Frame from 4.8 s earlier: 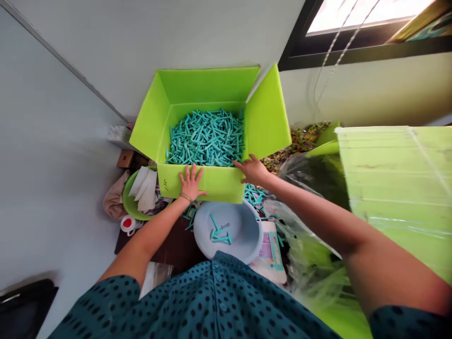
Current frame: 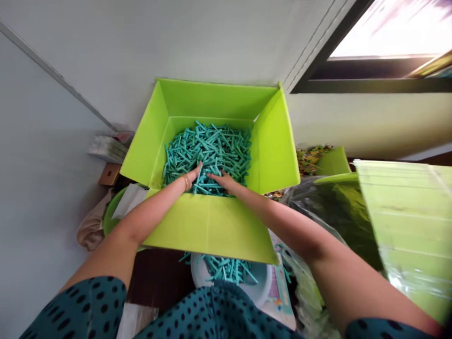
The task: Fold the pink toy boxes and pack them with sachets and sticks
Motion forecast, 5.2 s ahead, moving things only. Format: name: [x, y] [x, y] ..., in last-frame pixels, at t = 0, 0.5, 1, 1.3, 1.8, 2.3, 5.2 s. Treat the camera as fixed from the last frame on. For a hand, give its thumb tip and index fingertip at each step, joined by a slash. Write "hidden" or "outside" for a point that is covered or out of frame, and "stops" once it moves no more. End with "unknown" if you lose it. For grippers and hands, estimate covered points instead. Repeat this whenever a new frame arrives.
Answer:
bunch of teal sticks: [208, 176] [214, 130] outside [317, 306] [231, 264] hidden hidden
left hand: [204, 159]/[211, 172] [207, 123]/[214, 124] outside/[437, 251] [305, 301]/[296, 277] unknown
right hand: [207, 172]/[215, 168] [209, 130]/[212, 126] outside [306, 320]/[312, 280] [240, 280]/[231, 261] [292, 306]/[290, 300] unknown

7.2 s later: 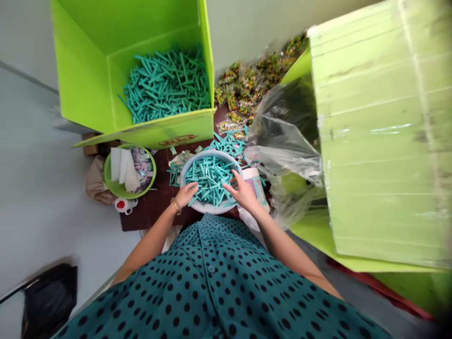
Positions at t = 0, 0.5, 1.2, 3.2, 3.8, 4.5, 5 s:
pale blue plastic basin: [210, 182] [209, 183] [201, 209] hidden [203, 208] [203, 208] [205, 203]
small bunch of teal sticks: hidden hidden hidden [197, 164] [193, 168] [195, 200] hidden
left hand: [198, 187]/[198, 184] [188, 191]/[187, 194] [173, 205]/[175, 212] unknown
right hand: [228, 181]/[232, 170] [226, 167]/[229, 169] [224, 187]/[226, 190] [212, 166]/[220, 154] [192, 163]/[196, 151] [201, 200]/[197, 188] [214, 170]/[217, 157]

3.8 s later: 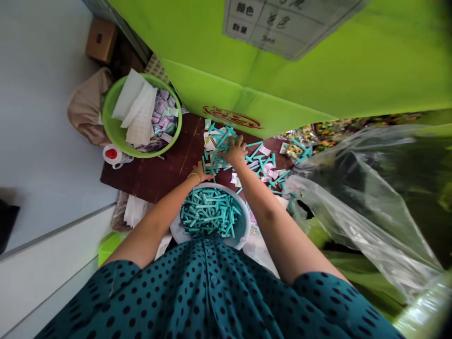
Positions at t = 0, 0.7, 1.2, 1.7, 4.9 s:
pale blue plastic basin: [210, 215] [210, 215] [215, 206] [223, 203] [223, 203]
small bunch of teal sticks: [219, 155] [210, 201] hidden hidden hidden
left hand: [212, 177]/[202, 165] [201, 197]/[204, 192] [190, 178]/[190, 171] [222, 155]/[222, 141] unknown
right hand: [221, 149]/[233, 137] [217, 205]/[219, 189] [243, 173]/[254, 160] [264, 180]/[261, 172] unknown

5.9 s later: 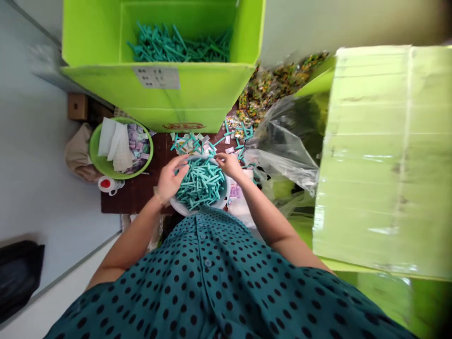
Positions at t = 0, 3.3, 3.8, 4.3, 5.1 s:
right hand: [218, 160]/[214, 157] [186, 180]/[186, 175] [209, 187]/[202, 177] [235, 163]/[234, 157] [244, 134]/[250, 123]

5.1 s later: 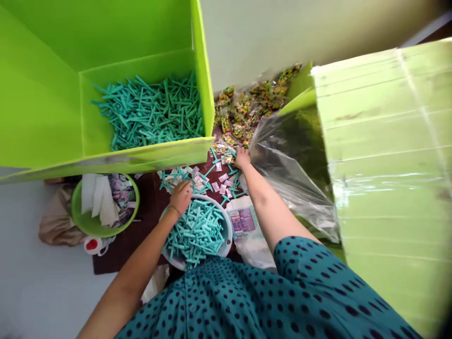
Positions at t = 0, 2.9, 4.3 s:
green carton of teal sticks: [127, 99] [137, 131] [152, 129]
left hand: [190, 190]/[193, 182] [57, 193]/[60, 192] unknown
right hand: [234, 160]/[238, 147] [166, 27]/outside [166, 130]/[160, 117]

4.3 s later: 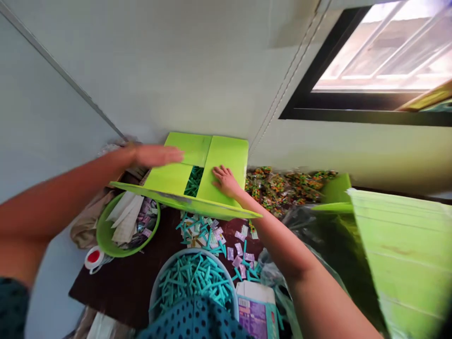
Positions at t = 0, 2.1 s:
green carton of teal sticks: [199, 177] [215, 177]
right hand: [211, 183]/[209, 172] [265, 157]/[271, 131]

